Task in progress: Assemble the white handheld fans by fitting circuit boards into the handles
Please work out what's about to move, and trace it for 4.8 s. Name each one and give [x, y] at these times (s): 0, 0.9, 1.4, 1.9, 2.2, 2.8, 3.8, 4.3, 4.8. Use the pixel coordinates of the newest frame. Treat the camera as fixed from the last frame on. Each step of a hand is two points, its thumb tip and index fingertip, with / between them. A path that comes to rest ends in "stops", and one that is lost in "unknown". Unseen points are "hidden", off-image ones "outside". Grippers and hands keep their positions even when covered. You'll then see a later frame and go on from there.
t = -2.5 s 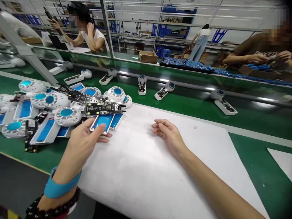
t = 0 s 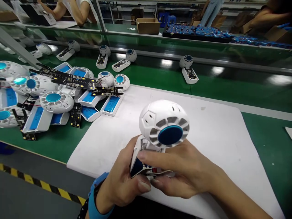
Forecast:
white handheld fan with circuit board: [155, 143] [146, 136] [161, 127] [167, 131] [168, 132] [167, 134] [163, 74] [158, 70] [158, 70]
white handheld fan with circuit board: [115, 96] [115, 96] [115, 96] [115, 96] [115, 96] [115, 96] [115, 96] [113, 96] [139, 145]
left hand: [149, 172]/[156, 134] [140, 158]/[151, 131] [159, 156]/[153, 130] [172, 164]/[168, 155] [169, 160]/[168, 155] [172, 162]/[166, 142] [121, 135]/[125, 130] [125, 137]/[128, 134] [118, 136]/[146, 139]
right hand: [153, 178]/[133, 161] [149, 163]/[140, 156] [157, 132]/[154, 135] [158, 125]/[159, 129] [159, 125]/[158, 129] [162, 125]/[155, 128] [159, 93]/[162, 86] [113, 83]/[118, 74] [145, 120]/[148, 100]

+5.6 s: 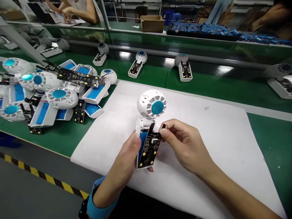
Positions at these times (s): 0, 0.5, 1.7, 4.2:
white handheld fan with circuit board: [148, 129] [148, 129] [143, 137] [130, 85]
left hand: [141, 131]/[151, 130] [137, 134]/[149, 133] [135, 159]/[149, 135] [83, 123]/[93, 118]
right hand: [159, 129]/[161, 139] [159, 130]/[160, 140] [149, 158]/[141, 151] [141, 105]/[141, 105]

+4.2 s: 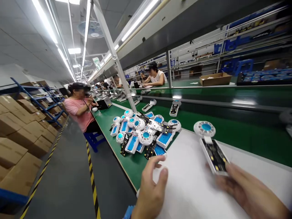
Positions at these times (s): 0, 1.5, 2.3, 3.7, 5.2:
white handheld fan with circuit board: [211, 146] [149, 106] stops
white handheld fan with circuit board: [168, 134] [192, 160] [214, 174] [238, 196] [234, 193]
right hand: [215, 166]/[212, 164] [198, 160]/[189, 147] [228, 164]/[237, 185] outside outside

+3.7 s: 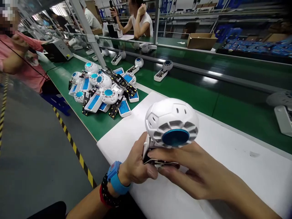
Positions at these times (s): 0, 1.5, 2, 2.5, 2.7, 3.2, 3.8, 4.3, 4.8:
white handheld fan with circuit board: [164, 137] [159, 133] [163, 130] [159, 129] [159, 131] [178, 123] [176, 125] [142, 137] [168, 108]
left hand: [161, 174]/[165, 143] [163, 172]/[165, 143] [158, 134]/[161, 138] [154, 157]/[159, 134] [155, 149]/[163, 133] [177, 151]/[171, 142] [172, 148]/[166, 145] [147, 126]/[145, 120] [146, 126]/[142, 119]

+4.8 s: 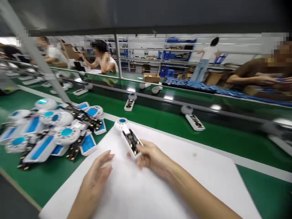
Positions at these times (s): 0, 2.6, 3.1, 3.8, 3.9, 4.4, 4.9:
white handheld fan with circuit board: [129, 137] [88, 104] stops
white handheld fan with circuit board: [65, 135] [123, 156] [123, 155] [129, 165] [131, 168] [119, 163] [120, 159]
left hand: [112, 161]/[111, 153] [113, 155]/[121, 151] [110, 155]/[126, 156] [116, 207]/[127, 163] [117, 210]/[128, 163] [105, 197]/[124, 162] [116, 180]/[123, 156]
right hand: [132, 144]/[130, 143] [124, 151]/[132, 162] [126, 155]/[128, 167] [120, 199]/[112, 199] [120, 201]/[118, 200] [124, 192]/[117, 181] [122, 170]/[115, 158]

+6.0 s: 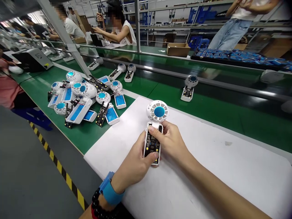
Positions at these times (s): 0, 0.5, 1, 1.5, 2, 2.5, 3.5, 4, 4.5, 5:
white handheld fan with circuit board: [155, 131] [145, 133] [151, 124] [156, 125] [157, 125] [152, 130] [147, 126] [150, 127] stops
left hand: [164, 152]/[157, 130] [141, 130]/[148, 130] [145, 134]/[146, 125] [144, 132]/[141, 134] [143, 132]/[143, 137] [143, 136]/[144, 139] [145, 137]/[144, 146] [148, 146]/[145, 144] [151, 143]/[147, 143] [151, 147]/[148, 142]
right hand: [147, 127]/[149, 127] [150, 124]/[149, 133] [153, 132]/[147, 130] [151, 134]/[153, 137] [154, 134]/[155, 137] [156, 136]/[157, 140] [153, 136]/[153, 139] [160, 145]/[149, 151] [159, 144]/[150, 144] [155, 148]/[147, 158]

